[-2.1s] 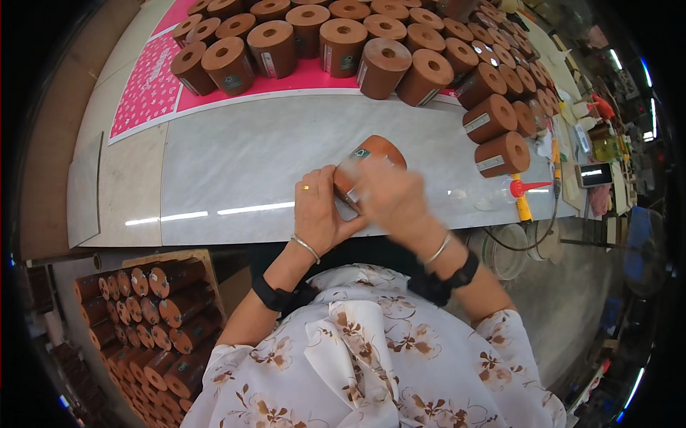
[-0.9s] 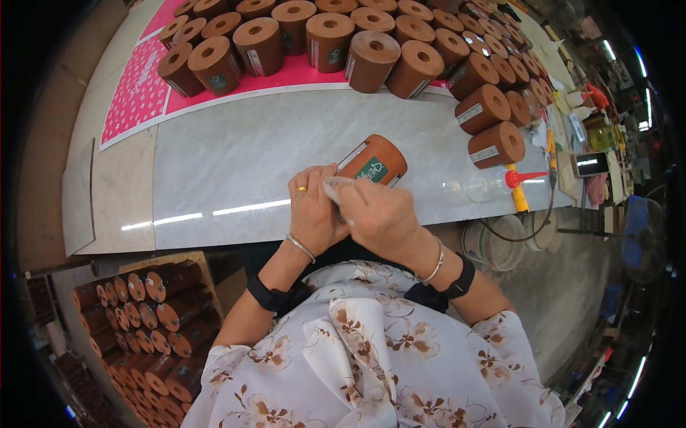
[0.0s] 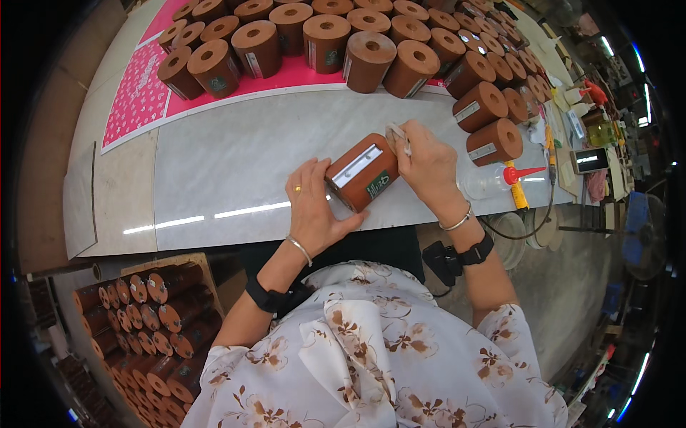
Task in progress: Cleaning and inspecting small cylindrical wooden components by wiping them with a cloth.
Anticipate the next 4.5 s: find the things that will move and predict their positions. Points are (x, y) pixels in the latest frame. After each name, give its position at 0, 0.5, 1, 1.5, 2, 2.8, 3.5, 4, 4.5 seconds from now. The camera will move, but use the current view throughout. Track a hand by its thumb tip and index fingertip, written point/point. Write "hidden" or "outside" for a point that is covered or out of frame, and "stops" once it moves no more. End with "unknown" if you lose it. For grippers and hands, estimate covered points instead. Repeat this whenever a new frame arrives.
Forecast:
brown wooden cylinder with metal strips: (362, 172) (358, 167) (368, 167) (360, 172) (365, 176) (365, 180) (367, 180) (339, 167) (335, 168)
small grayish wiping cloth: (398, 137) (369, 145) (356, 161) (377, 144) (398, 141) (383, 150) (363, 174) (406, 152) (345, 155)
left hand: (358, 208)/(331, 161) (362, 201)/(332, 155) (361, 209)/(339, 161) (359, 212)/(334, 161) (363, 214)/(334, 162) (363, 209)/(343, 167) (366, 220)/(343, 170) (352, 198)/(323, 130) (354, 200)/(320, 145)
right hand: (396, 139)/(399, 134) (370, 161)/(371, 148) (365, 171)/(363, 164) (380, 153)/(380, 144) (397, 141)/(404, 138) (375, 167)/(380, 159) (371, 183)/(370, 172) (407, 148)/(408, 144) (344, 164)/(341, 151)

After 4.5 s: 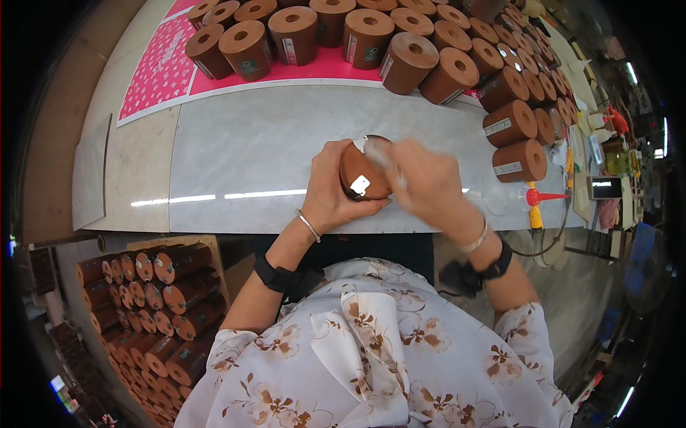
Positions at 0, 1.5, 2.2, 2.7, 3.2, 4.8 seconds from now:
brown wooden cylinder with metal strips: (366, 168) (359, 178) (389, 161) (164, 230) (116, 322) hidden
small grayish wiping cloth: (382, 158) (361, 154) (456, 189) (458, 182) hidden (441, 188)
left hand: (381, 202)/(352, 143) (381, 206)/(354, 148) (382, 197)/(360, 151) (176, 255)/(144, 231) (114, 319)/(100, 329) (188, 129)/(161, 111)
right hand: (379, 166)/(379, 153) (369, 163)/(360, 145) (454, 189)/(452, 182) (453, 182)/(452, 175) (451, 181)/(456, 181) (444, 189)/(445, 185)

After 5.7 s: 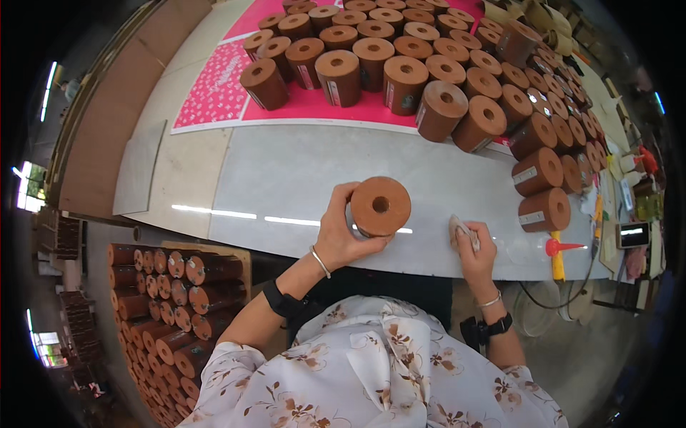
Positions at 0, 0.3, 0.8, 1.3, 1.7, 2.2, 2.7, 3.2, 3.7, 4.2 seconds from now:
brown wooden cylinder with metal strips: (378, 208) (390, 202) (395, 205) (397, 206) (397, 206) (390, 206) (394, 206) (379, 193) (380, 193) (390, 199)
small grayish wiping cloth: (461, 232) (372, 224) (405, 176) (391, 218) (380, 221) (393, 203) (455, 196) (420, 187) (406, 175) (396, 190)
left hand: (388, 237)/(361, 183) (395, 239)/(372, 181) (402, 234)/(379, 181) (401, 235)/(381, 184) (402, 236)/(381, 183) (400, 234)/(382, 183) (400, 240)/(384, 187) (385, 225)/(357, 180) (383, 231)/(355, 185) (385, 235)/(366, 189)
right hand: (466, 235)/(468, 230) (393, 226)/(381, 214) (405, 188)/(400, 173) (400, 227)/(385, 208) (390, 227)/(381, 213) (396, 210)/(404, 210) (457, 192)/(459, 189) (422, 189)/(424, 179) (403, 186)/(405, 180) (390, 206)/(391, 192)

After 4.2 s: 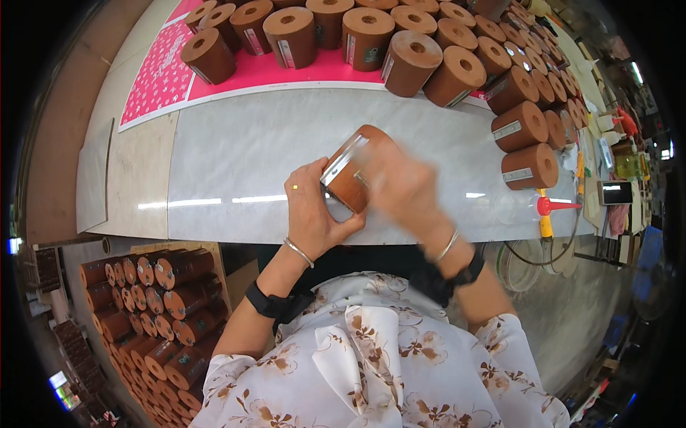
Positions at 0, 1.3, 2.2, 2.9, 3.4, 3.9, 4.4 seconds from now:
brown wooden cylinder with metal strips: (357, 168) (371, 181) (374, 175) (375, 164) (366, 174) (379, 166) (370, 174)
small grayish wiping cloth: (364, 157) (402, 142) (373, 160) (335, 189) (379, 143) (347, 176) (394, 137)
left hand: (356, 208)/(329, 161) (369, 218)/(342, 169) (365, 213)/(344, 166) (366, 210)/(337, 159) (364, 209)/(341, 160) (369, 217)/(338, 164) (368, 216)/(340, 163)
right hand: (359, 176)/(359, 160) (405, 143)/(409, 139) (372, 181)/(371, 163) (358, 182)/(363, 172) (385, 158)/(386, 146) (370, 173)/(369, 161) (387, 152)/(392, 142)

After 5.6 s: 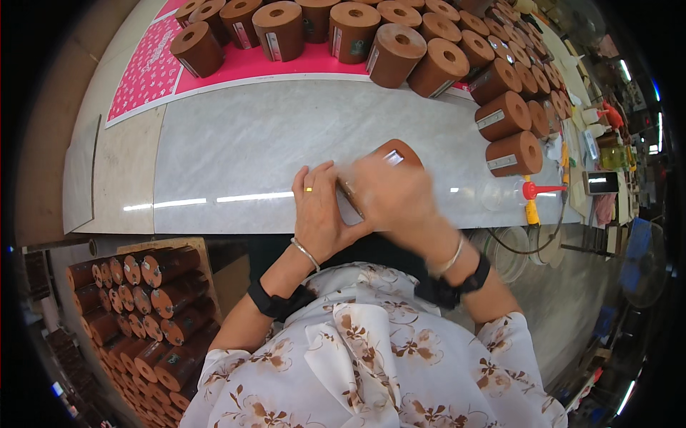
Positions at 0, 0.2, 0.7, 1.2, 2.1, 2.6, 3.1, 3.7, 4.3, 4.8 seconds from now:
brown wooden cylinder with metal strips: (379, 173) (375, 181) (358, 160) (362, 162) (351, 169) (355, 158) (348, 158) (146, 212) (88, 296) (93, 301)
small grayish wiping cloth: (346, 172) (419, 137) (379, 148) (360, 161) (329, 147) (348, 156) (435, 177) (448, 178) hidden hidden
left hand: (366, 216)/(345, 167) (366, 212)/(345, 154) (367, 195)/(339, 118) (378, 199)/(346, 133) (379, 200)/(347, 134) (371, 197)/(344, 131) (365, 197)/(331, 132) (164, 238)/(136, 219) (98, 301)/(79, 300) (103, 304)/(84, 304)
right hand: (363, 180)/(364, 173) (419, 132)/(424, 135) (383, 151)/(382, 141) (367, 166)/(357, 143) (348, 165)/(342, 149) (363, 177)/(362, 164) (431, 180)/(433, 172) (445, 178)/(445, 170) (450, 179)/(455, 179) (454, 178)/(459, 176)

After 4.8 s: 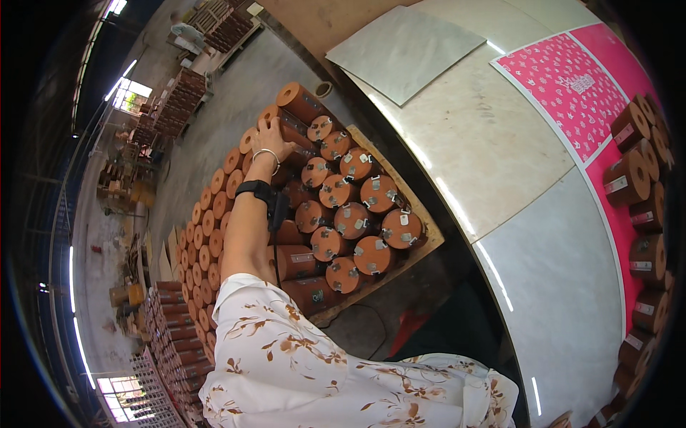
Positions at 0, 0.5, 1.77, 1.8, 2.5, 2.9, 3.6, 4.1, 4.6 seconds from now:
brown wooden cylinder with metal strips: (626, 179) (626, 179) (620, 196) (621, 208) (579, 369) (589, 368) (586, 373) stops
small grayish wiping cloth: hidden hidden (548, 422) (548, 421) (574, 384) (587, 370) (579, 376) (610, 356) (598, 385)
left hand: (295, 146)/(275, 120) (281, 133)/(265, 111) (627, 222)/(622, 169) (626, 234)/(623, 179) (557, 387)/(594, 343) (561, 380)/(596, 352) (562, 388)/(594, 347) (562, 392)/(596, 348) (564, 392)/(599, 351)
right hand: (563, 420)/(564, 420) (555, 420)/(559, 418) (546, 421)/(554, 419) (545, 422)/(554, 419) (567, 391)/(581, 385) (580, 383)/(592, 376) (570, 387)/(580, 381) (597, 369)/(608, 361) (593, 387)/(603, 381)

